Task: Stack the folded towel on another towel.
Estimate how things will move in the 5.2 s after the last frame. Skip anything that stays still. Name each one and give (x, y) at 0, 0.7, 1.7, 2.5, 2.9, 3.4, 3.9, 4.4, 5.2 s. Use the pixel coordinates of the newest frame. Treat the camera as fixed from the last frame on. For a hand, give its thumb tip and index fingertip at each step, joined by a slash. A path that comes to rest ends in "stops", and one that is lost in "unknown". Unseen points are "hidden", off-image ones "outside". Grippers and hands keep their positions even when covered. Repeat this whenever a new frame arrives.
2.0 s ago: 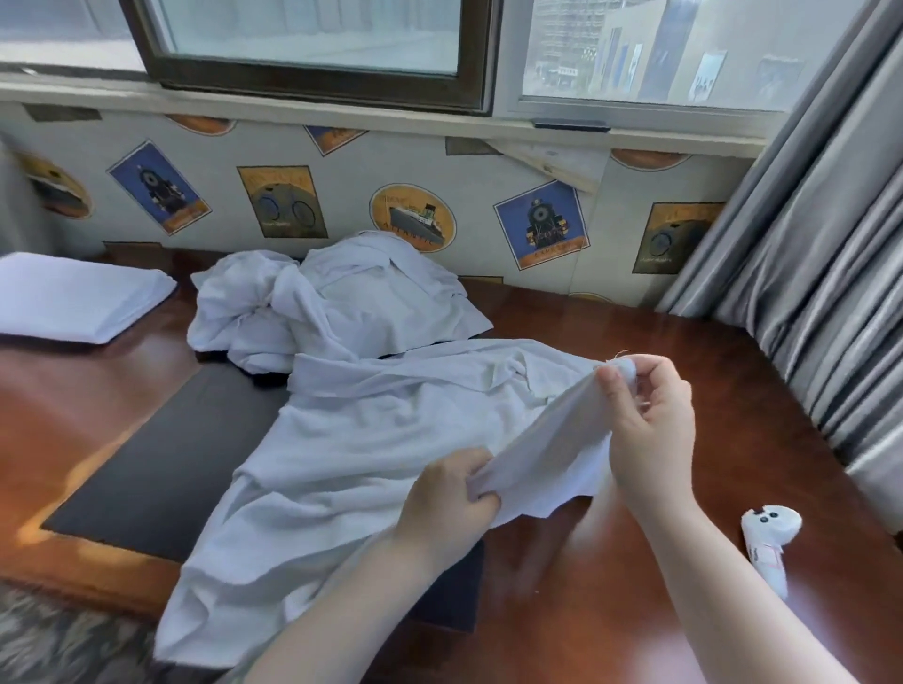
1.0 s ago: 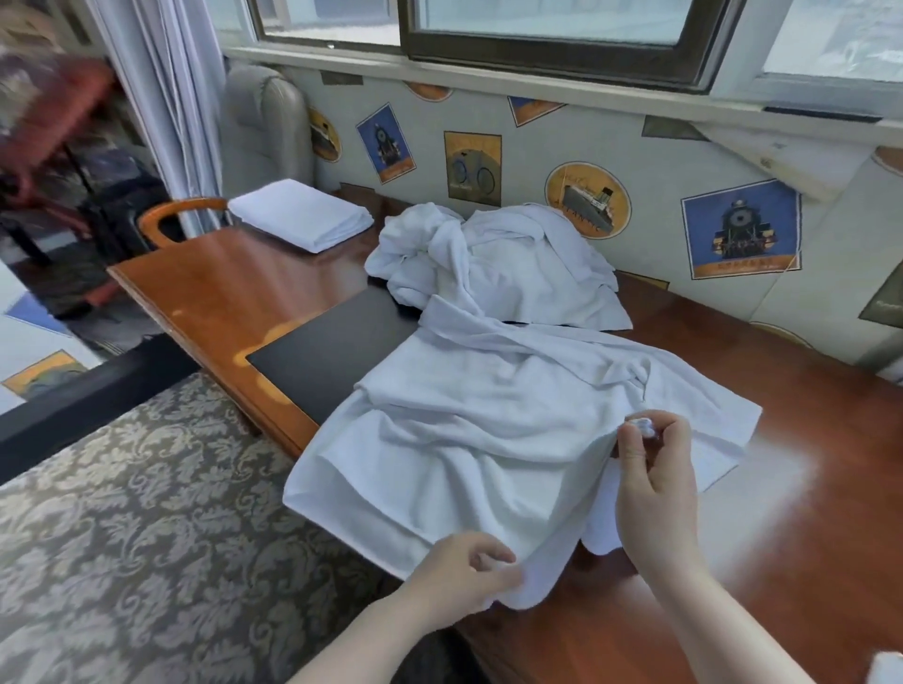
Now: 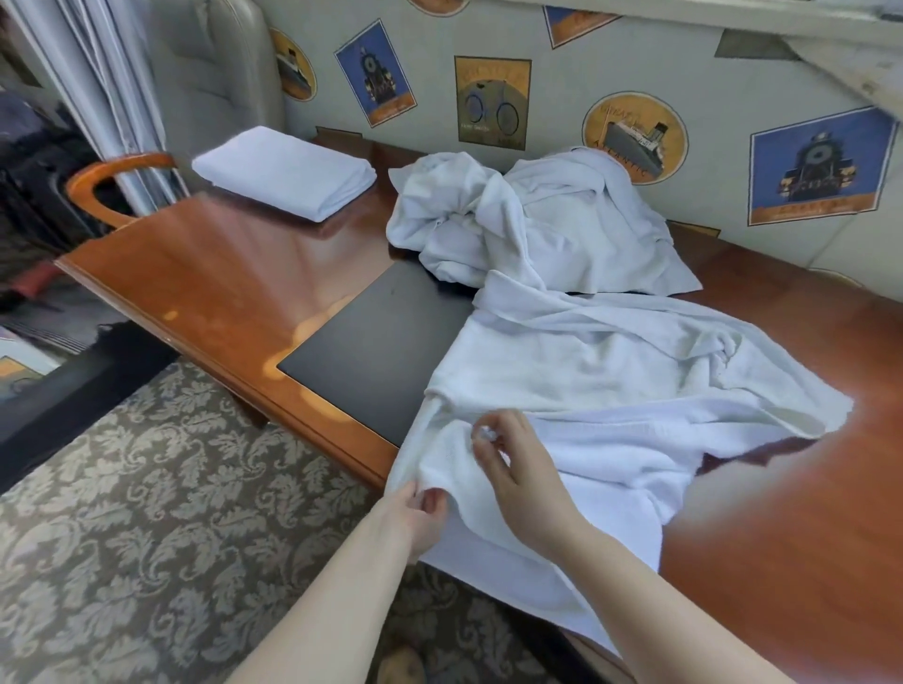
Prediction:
white towel: (586, 416) (555, 417) (590, 393) (605, 391) (609, 401) (580, 410) (584, 408) (594, 398) outside
left hand: (416, 486)/(420, 502) (354, 490)/(350, 496) (442, 403)/(467, 402) (487, 380)/(520, 383) (491, 379)/(516, 372) (485, 373)/(494, 376) (480, 371)/(491, 371) (457, 310)/(463, 302) outside
right hand: (479, 437)/(478, 448) (396, 458)/(379, 453) (477, 377)/(461, 369) (525, 397)/(539, 370) (568, 453)/(562, 435) (560, 561)/(537, 543) (606, 598)/(596, 573) (617, 566)/(613, 595) outside

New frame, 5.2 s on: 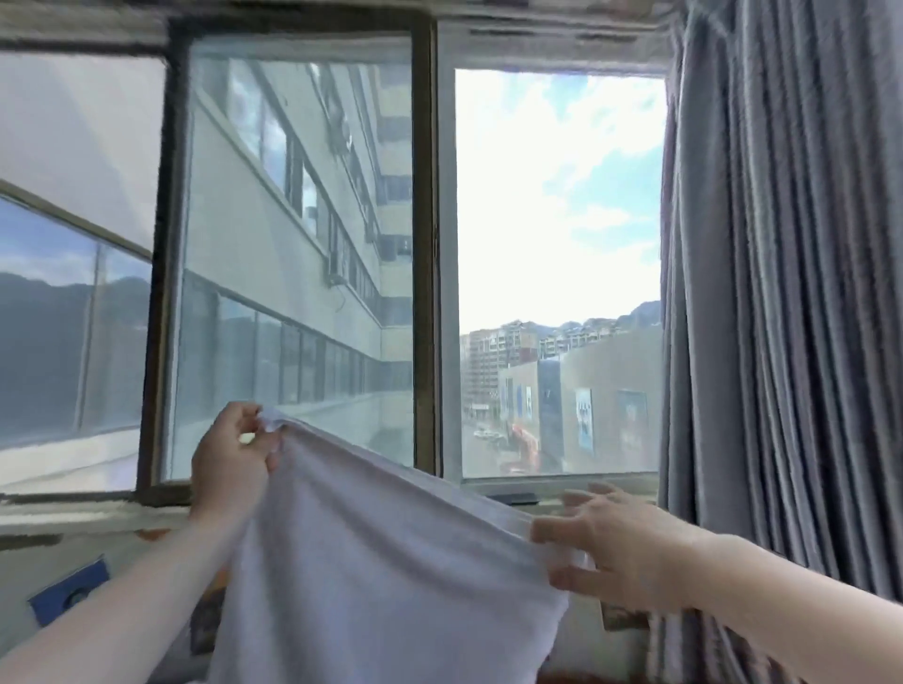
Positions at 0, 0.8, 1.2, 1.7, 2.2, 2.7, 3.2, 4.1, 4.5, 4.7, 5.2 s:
white towel: (388, 592) (374, 481) (387, 474) (423, 455) (439, 449) (406, 454) (458, 557) (563, 483) outside outside outside
left hand: (271, 425)/(273, 415) (308, 256)/(312, 247) (205, 280)/(203, 275) (221, 312)/(215, 312) (240, 310)/(236, 310) (231, 247)/(249, 254) (225, 278)/(224, 288) (399, 308)/(403, 320) outside outside outside
right hand: (544, 578)/(534, 549) (494, 556)/(499, 546) (509, 411)/(527, 398) (527, 317)/(543, 323) (545, 279)/(569, 297) (572, 331)/(572, 327) (556, 270)/(572, 271) (560, 242)/(557, 241) (346, 642)/(337, 658) outside outside

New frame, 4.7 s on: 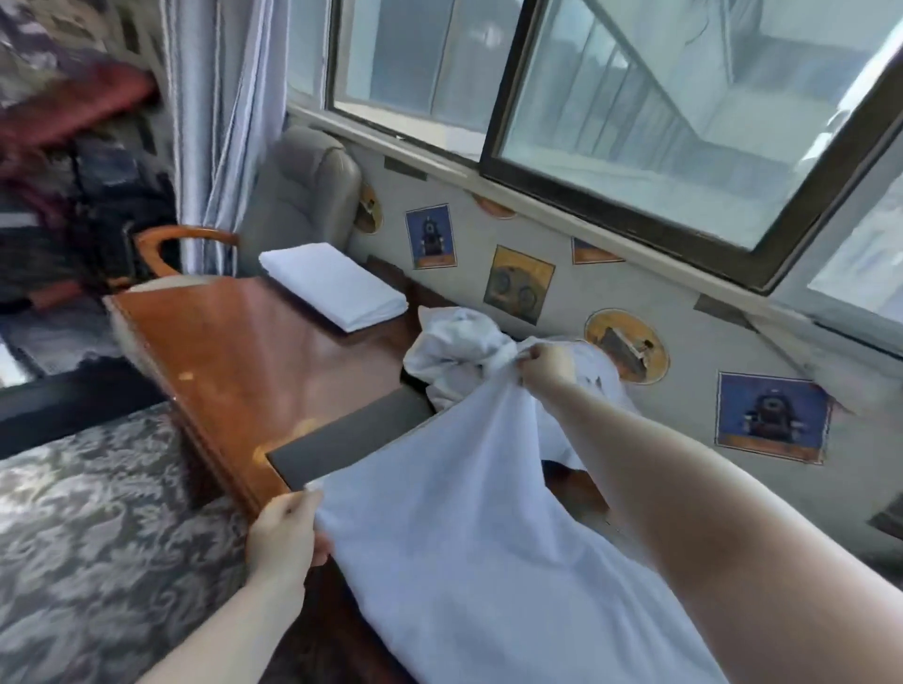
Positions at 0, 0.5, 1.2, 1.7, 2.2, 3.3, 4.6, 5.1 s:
white towel: (494, 564) (347, 460) (306, 384) (329, 381) (329, 381) (371, 442) (356, 436) (363, 439)
left hand: (312, 487)/(322, 500) (237, 423)/(239, 424) (217, 375)/(215, 379) (229, 353)/(246, 347) (297, 482)/(333, 483) (428, 648)/(450, 585) (428, 477)/(436, 447) (411, 610)/(427, 590)
right hand: (521, 364)/(520, 365) (419, 327)/(415, 325) (364, 323)/(365, 329) (308, 359)/(321, 346) (338, 525)/(366, 526) (504, 560)/(507, 583) (473, 605)/(473, 606) (466, 590)/(466, 590)

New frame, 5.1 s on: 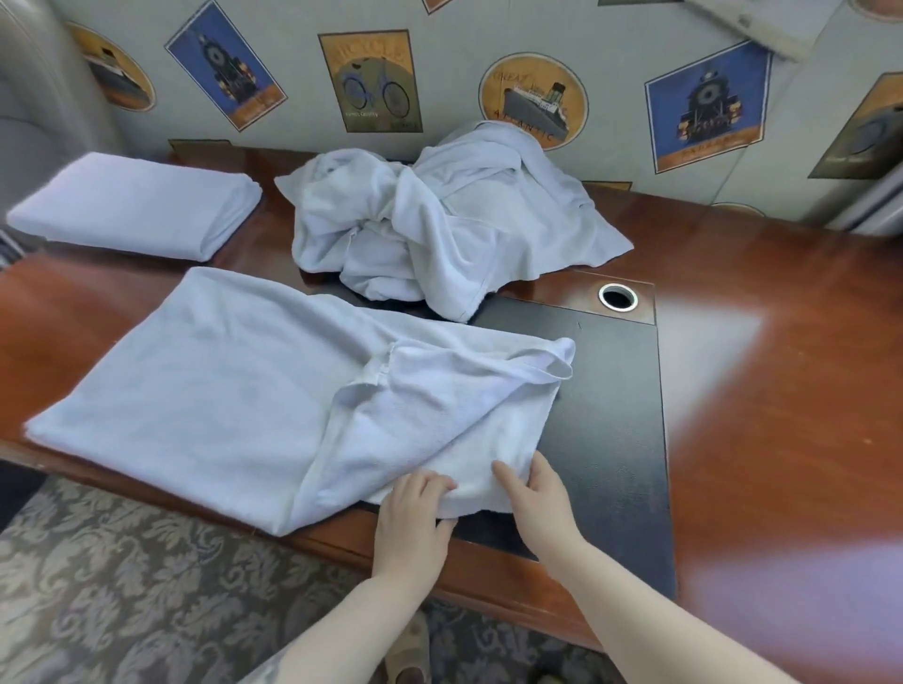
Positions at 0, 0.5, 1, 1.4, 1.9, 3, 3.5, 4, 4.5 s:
white towel: (296, 395) (352, 430) (349, 420) (326, 413) (310, 406) (347, 449) (348, 434) (355, 442) (344, 449)
left hand: (453, 511)/(459, 486) (473, 555)/(490, 550) (424, 485)/(346, 447) (399, 414)/(373, 405) (392, 391)/(384, 389) (505, 458)/(493, 463) (434, 491)/(453, 485) (442, 492)/(447, 485) (379, 520)/(409, 525)
right hand: (496, 466)/(497, 465) (540, 542)/(549, 542) (523, 564)/(521, 554) (508, 522)/(522, 491) (493, 523)/(497, 512) (513, 492)/(516, 501) (515, 525)/(522, 535) (522, 533)/(534, 528) (521, 494)/(553, 509)

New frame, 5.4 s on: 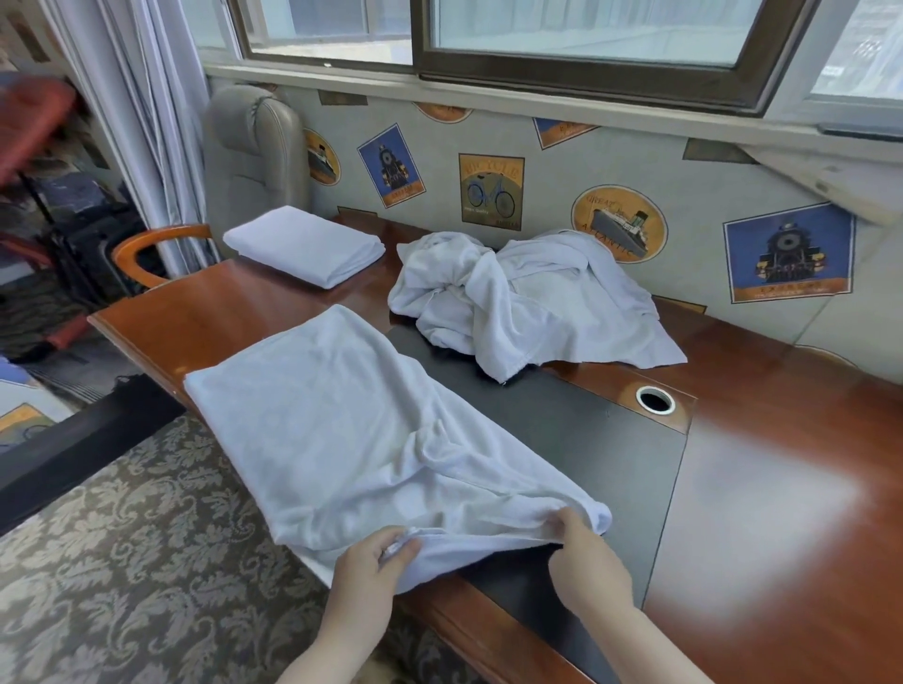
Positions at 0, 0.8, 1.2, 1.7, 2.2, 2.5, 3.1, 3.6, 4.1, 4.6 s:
white towel: (381, 451) (379, 427) (379, 424) (375, 424) (374, 430) (369, 431) (347, 423) (352, 418) (370, 418) (393, 435)
left hand: (420, 538)/(433, 541) (428, 509)/(429, 491) (421, 468)/(449, 485) (441, 480)/(439, 486) (438, 510)/(434, 518) (429, 490)/(435, 483) (433, 424)/(438, 427) (434, 517)/(463, 472) (476, 467)/(486, 469) (436, 551)/(438, 564)
right hand: (576, 558)/(553, 516) (439, 507)/(427, 487) (411, 507)/(430, 491) (436, 498)/(436, 487) (436, 527)/(429, 511) (431, 598)/(434, 565) (418, 570)/(426, 562) (421, 582)/(426, 573) (450, 583)/(453, 567) (453, 592)/(458, 565)

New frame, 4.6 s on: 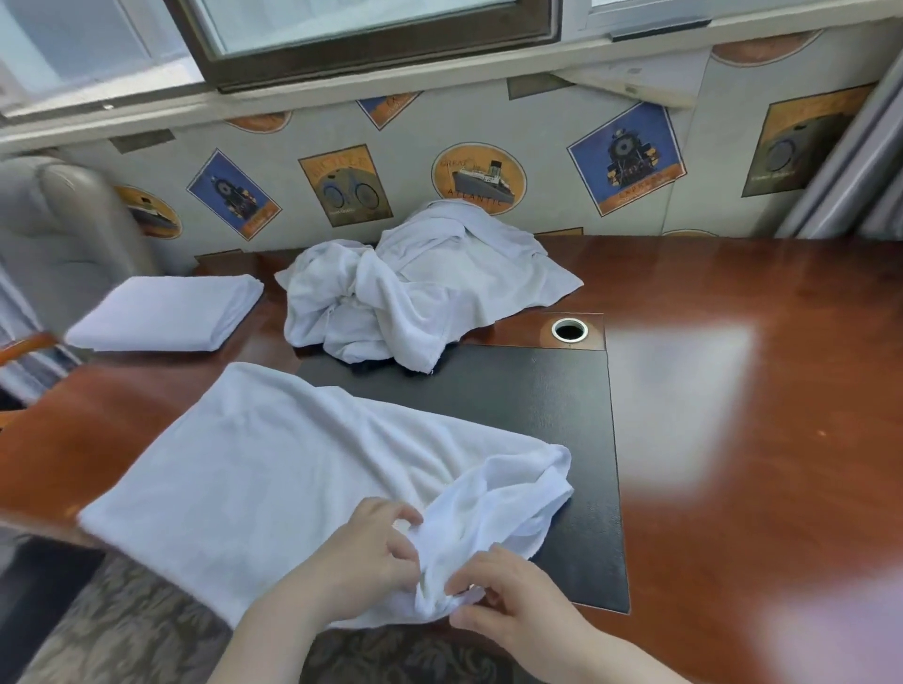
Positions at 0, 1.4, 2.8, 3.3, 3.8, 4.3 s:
white towel: (325, 487) (314, 491) (362, 495) (368, 503) (375, 500) (379, 487)
left hand: (415, 579)/(421, 591) (452, 630)/(442, 618) (425, 597)/(427, 610) (464, 605)/(470, 605) (484, 605)/(498, 541) (441, 616)/(439, 611)
right hand: (446, 610)/(439, 582) (517, 424)/(501, 380) (566, 467)/(543, 447) (565, 455)/(543, 448) (578, 456)/(572, 450) (598, 423)/(596, 415)

